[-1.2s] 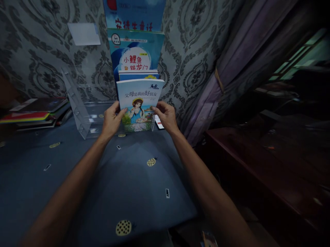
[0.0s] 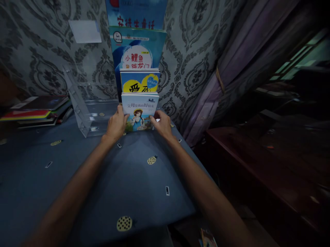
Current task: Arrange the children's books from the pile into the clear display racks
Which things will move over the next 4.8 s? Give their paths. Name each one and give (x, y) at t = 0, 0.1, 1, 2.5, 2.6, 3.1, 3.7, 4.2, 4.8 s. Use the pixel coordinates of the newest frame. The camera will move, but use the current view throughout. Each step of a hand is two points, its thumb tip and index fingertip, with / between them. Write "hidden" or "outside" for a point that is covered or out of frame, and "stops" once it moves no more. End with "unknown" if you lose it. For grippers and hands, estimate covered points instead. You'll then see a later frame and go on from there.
right hand: (150, 116)/(152, 118) (150, 117)/(152, 117) (152, 117)/(150, 114) (153, 117)/(151, 110) (153, 117)/(152, 109) (153, 117)/(151, 110) (153, 115)/(151, 110) (153, 116)/(151, 110) (153, 116)/(151, 113)

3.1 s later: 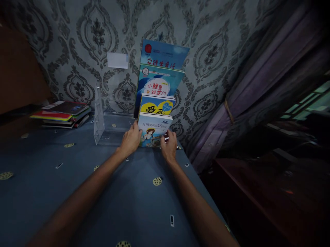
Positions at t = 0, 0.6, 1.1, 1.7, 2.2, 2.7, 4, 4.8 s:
left hand: (141, 130)/(138, 121) (139, 131)/(139, 125) (139, 130)/(138, 123) (141, 127)/(139, 122) (139, 128)/(138, 125) (139, 129)/(140, 128) (139, 130)/(141, 127) (134, 129)/(136, 128)
right hand: (163, 136)/(162, 129) (163, 135)/(162, 129) (163, 135)/(162, 129) (163, 135)/(161, 132) (162, 135)/(161, 131) (163, 135)/(168, 130) (163, 122)/(163, 118) (162, 114)/(160, 117)

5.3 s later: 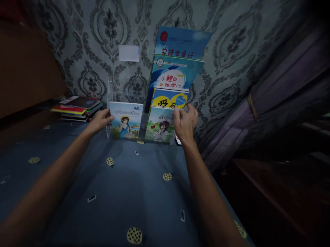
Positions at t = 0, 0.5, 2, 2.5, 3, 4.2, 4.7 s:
purple-blue book with dark brown back: (80, 102) (80, 102) (79, 99) (80, 98) (79, 99) (68, 119) (66, 129)
left hand: (115, 118)/(117, 114) (108, 117)/(108, 116) (88, 111)/(87, 107) (89, 112)/(87, 111) (92, 111)/(91, 110) (72, 132)/(79, 124) (70, 143)/(79, 134)
right hand: (175, 108)/(173, 112) (175, 109)/(173, 112) (172, 116)/(173, 118) (174, 121)/(175, 123) (176, 133)/(176, 134) (157, 153)/(157, 155) (156, 154)/(156, 155)

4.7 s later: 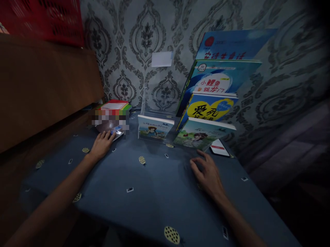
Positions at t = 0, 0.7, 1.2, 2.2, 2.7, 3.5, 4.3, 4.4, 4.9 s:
purple-blue book with dark brown back: (109, 128) (122, 151) (144, 178) (144, 177) (146, 180) (143, 183) (142, 185) (143, 185) (143, 181)
left hand: (109, 140)/(115, 133) (132, 168)/(132, 159) (152, 177)/(152, 169) (131, 169)/(133, 160) (130, 172)/(134, 166) (117, 179)/(123, 172) (123, 177)/(123, 170) (125, 178)/(125, 170) (161, 220)/(168, 201)
right hand: (191, 161)/(189, 162) (186, 163)/(185, 164) (158, 181)/(155, 167) (148, 184)/(152, 164) (155, 181)/(157, 167) (163, 191)/(163, 181) (143, 168)/(136, 160) (145, 166)/(137, 160) (146, 167)/(137, 162)

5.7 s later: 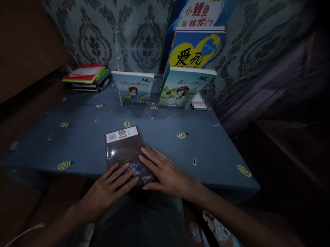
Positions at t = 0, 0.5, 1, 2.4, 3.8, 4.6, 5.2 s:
purple-blue book with dark brown back: (127, 156) (128, 149) (126, 128) (127, 142) (128, 140) (118, 138) (120, 137)
left hand: (122, 188)/(138, 180) (118, 161)/(125, 155) (116, 94)/(114, 97) (124, 122)/(127, 119) (148, 133)/(143, 118) (140, 135)/(139, 127) (140, 131)/(138, 129)
right hand: (143, 187)/(137, 156) (147, 156)/(136, 144) (138, 134)/(140, 136) (141, 129)/(139, 121) (150, 126)/(144, 114) (152, 127)/(144, 116) (152, 127)/(144, 116)

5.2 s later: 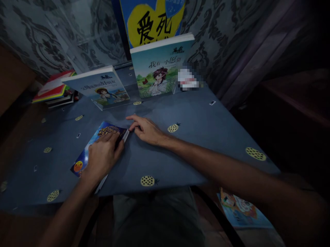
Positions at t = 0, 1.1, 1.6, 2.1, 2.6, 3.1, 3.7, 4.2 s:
purple-blue book with dark brown back: (100, 153) (99, 153) (99, 151) (100, 154) (110, 140) (112, 135) stops
left hand: (122, 139)/(121, 136) (120, 139)/(121, 135) (122, 141)/(121, 134) (93, 185)/(102, 159) (111, 168)/(112, 148) (117, 160)/(118, 149) (114, 158)/(118, 149) (113, 158)/(119, 149)
right hand: (136, 129)/(123, 119) (137, 129)/(124, 120) (135, 131)/(122, 128) (131, 135)/(125, 138) (137, 127)/(126, 122) (132, 135)/(121, 138) (126, 148)/(120, 149) (126, 148)/(120, 149)

